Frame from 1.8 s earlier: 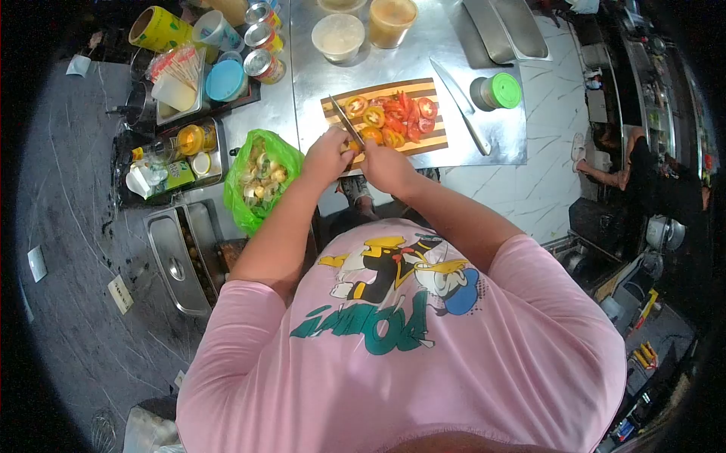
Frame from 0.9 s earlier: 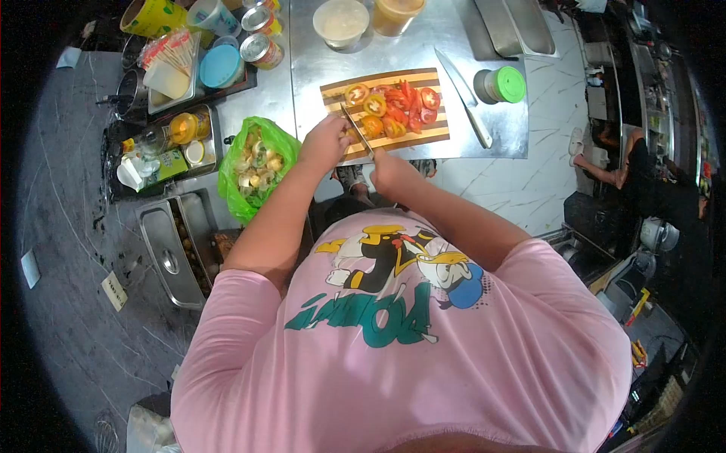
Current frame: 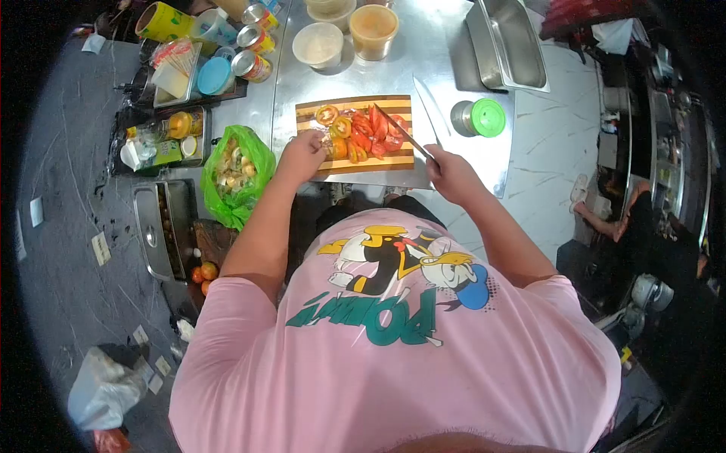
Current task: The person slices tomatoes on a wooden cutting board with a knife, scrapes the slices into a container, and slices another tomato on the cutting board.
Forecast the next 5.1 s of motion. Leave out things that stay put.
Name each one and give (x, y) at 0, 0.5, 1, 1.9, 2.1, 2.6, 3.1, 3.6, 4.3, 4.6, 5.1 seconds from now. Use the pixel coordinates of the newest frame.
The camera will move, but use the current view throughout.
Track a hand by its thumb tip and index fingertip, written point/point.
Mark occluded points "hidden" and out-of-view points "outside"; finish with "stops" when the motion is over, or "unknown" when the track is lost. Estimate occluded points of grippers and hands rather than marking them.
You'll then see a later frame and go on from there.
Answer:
black-handled kitchen knife: (406, 135) (425, 144) (435, 140) (359, 148) (357, 149) (360, 156) (346, 143) (328, 131) (331, 138) (322, 128) (320, 124)
orange-red tomato: (210, 271) (210, 271) (217, 254) (238, 214) (279, 175) (310, 146) (324, 147) (322, 150) stops
left hand: (322, 147)/(320, 133) (322, 155)/(314, 145) (219, 268)/(199, 261) (244, 220)/(242, 199) (286, 186)/(282, 160) (317, 157)/(313, 129) (323, 163)/(316, 133) (325, 159)/(321, 137) stops
right hand: (431, 162)/(429, 154) (452, 160)/(448, 137) (437, 153)/(434, 133) (387, 169)/(392, 165) (388, 167)/(388, 158) (384, 178)/(388, 173) (367, 173)/(372, 168) (347, 163)/(354, 159) (348, 173)/(354, 166) (337, 164)/(345, 158) (335, 162)/(343, 154)

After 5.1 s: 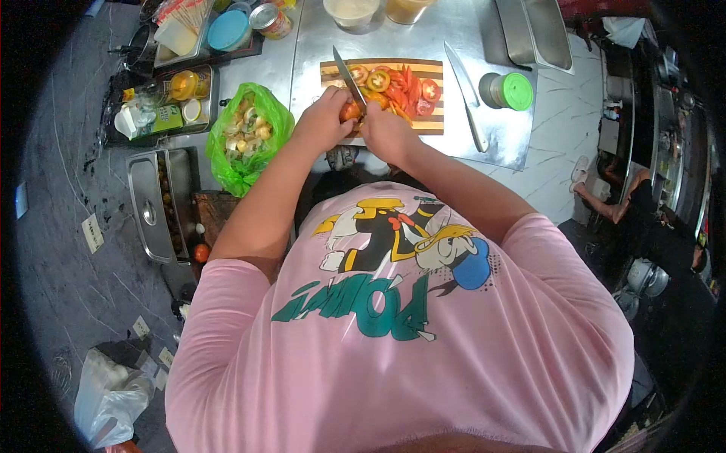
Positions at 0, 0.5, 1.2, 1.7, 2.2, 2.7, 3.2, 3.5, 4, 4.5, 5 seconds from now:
black-handled kitchen knife: (352, 83) (357, 95) (364, 118) (362, 97) (347, 83) (360, 122) (360, 106) (360, 106) (364, 116) (366, 104) (360, 113)
right hand: (367, 123)/(375, 116) (371, 133)/(378, 126) (383, 151)/(388, 145) (375, 132)/(381, 126) (359, 122)/(368, 115) (377, 157)/(381, 149) (377, 141)/(383, 135) (378, 140)/(382, 133) (383, 151)/(388, 141) (382, 140)/(389, 132) (371, 149)/(379, 140)

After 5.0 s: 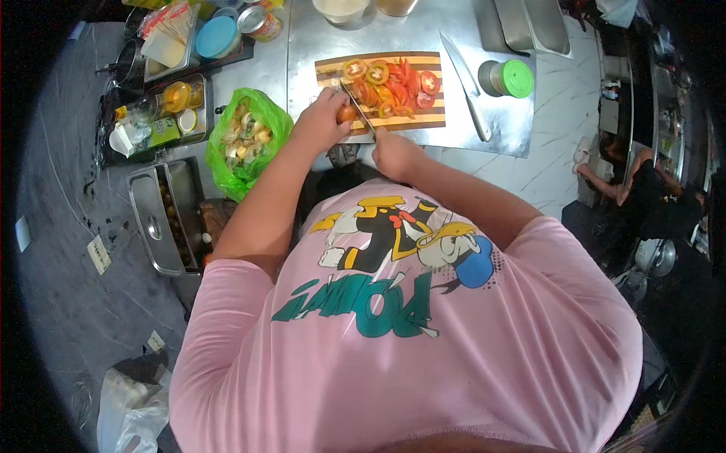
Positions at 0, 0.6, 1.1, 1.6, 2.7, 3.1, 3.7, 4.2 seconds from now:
black-handled kitchen knife: (360, 110) (362, 122) (357, 124) (353, 123) (339, 90) (341, 100) (343, 104) (333, 86)
left hand: (347, 121)/(345, 100) (345, 121)/(342, 102) (343, 121)/(338, 104) (341, 121)/(336, 106) (332, 121)/(333, 108) stops
right hand: (374, 146)/(381, 136) (374, 155)/(382, 148) (370, 161)/(376, 151) (360, 160)/(368, 149) (343, 128)/(355, 121) (350, 140)/(359, 129) (352, 142)/(361, 134) (339, 124)/(348, 114)

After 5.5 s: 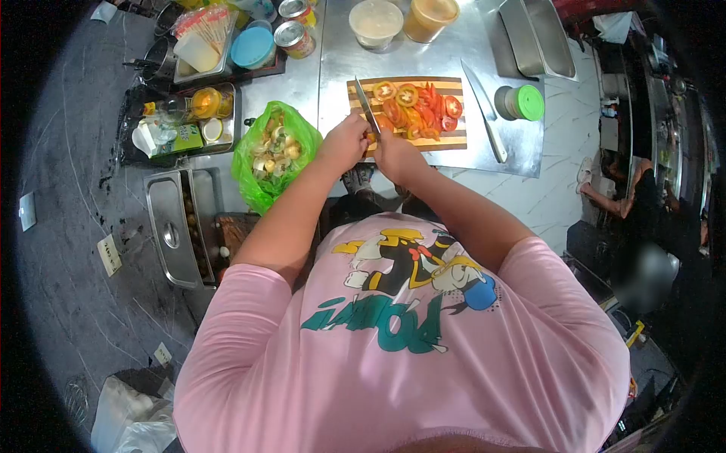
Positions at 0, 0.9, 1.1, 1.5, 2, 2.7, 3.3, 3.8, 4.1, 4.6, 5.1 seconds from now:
black-handled kitchen knife: (368, 109) (365, 113) (377, 141) (434, 137) (474, 122) (444, 114) (386, 141) (404, 134) (411, 146) (414, 127) (371, 122)
orange tomato: hidden hidden hidden hidden (259, 298) (240, 301) (255, 298) (280, 270) (295, 255) (316, 227) (358, 160)
left hand: (368, 137)/(367, 128) (365, 137)/(365, 132) (366, 134)/(366, 132) (369, 126)/(364, 106) (360, 133)/(351, 119) (250, 285)/(230, 298) (256, 284)/(252, 283) (264, 253)/(271, 244) (276, 240)/(285, 228) (309, 230)/(301, 206) (355, 163)/(336, 145)
right hand: (378, 145)/(386, 139) (374, 149)/(383, 143) (390, 173)/(397, 167) (447, 173)/(451, 167) (493, 153)/(493, 146) (474, 137)/(465, 129) (414, 155)/(416, 148) (432, 151)/(433, 145) (444, 153)/(443, 150) (457, 134)/(453, 131) (394, 150)/(400, 144)

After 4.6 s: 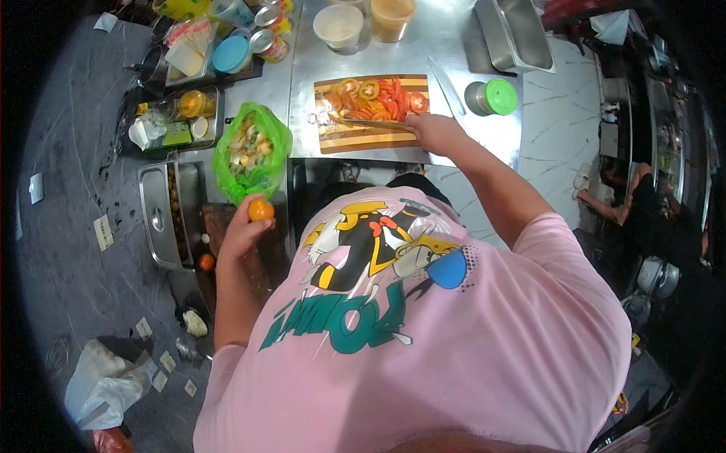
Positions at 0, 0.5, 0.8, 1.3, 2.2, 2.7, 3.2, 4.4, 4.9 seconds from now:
black-handled kitchen knife: (374, 123) (331, 119) (331, 105) (343, 118) (366, 121) (350, 114) (330, 95) stops
orange tomato: (261, 211) (302, 152) (296, 147) (289, 143) (332, 125) (332, 123) (330, 125) (327, 128) (324, 127)
left hand: (268, 218)/(265, 197) (314, 157)/(300, 141) (304, 156)/(293, 138) (302, 150)/(292, 133) (332, 140)/(333, 113) (338, 138)/(327, 113) (335, 138)/(334, 119) stops
right hand: (418, 129)/(415, 126) (352, 145)/(359, 139) (342, 136)/(349, 129) (368, 143)/(373, 139) (388, 143)/(390, 140) (369, 144)/(375, 140) (345, 127)/(353, 121) (347, 138)/(355, 131) (345, 136)/(354, 131)

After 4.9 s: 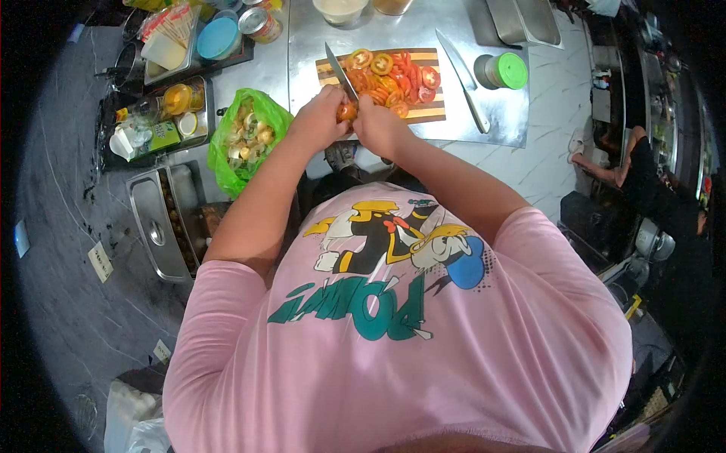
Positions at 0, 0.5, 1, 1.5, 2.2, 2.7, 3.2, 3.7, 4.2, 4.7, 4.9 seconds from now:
black-handled kitchen knife: (343, 76) (352, 107) (347, 100) (344, 85) (359, 116) (338, 86) (341, 103) (356, 117) (364, 113) (339, 87) (352, 109)
right hand: (359, 118)/(368, 111) (369, 142)/(372, 132) (364, 133)/(370, 125) (358, 126)/(367, 119) (377, 147)/(380, 137) (351, 124)/(361, 116) (357, 140)/(364, 129) (376, 149)/(380, 142) (387, 147)/(389, 138) (356, 122)/(363, 114) (370, 142)/(376, 134)

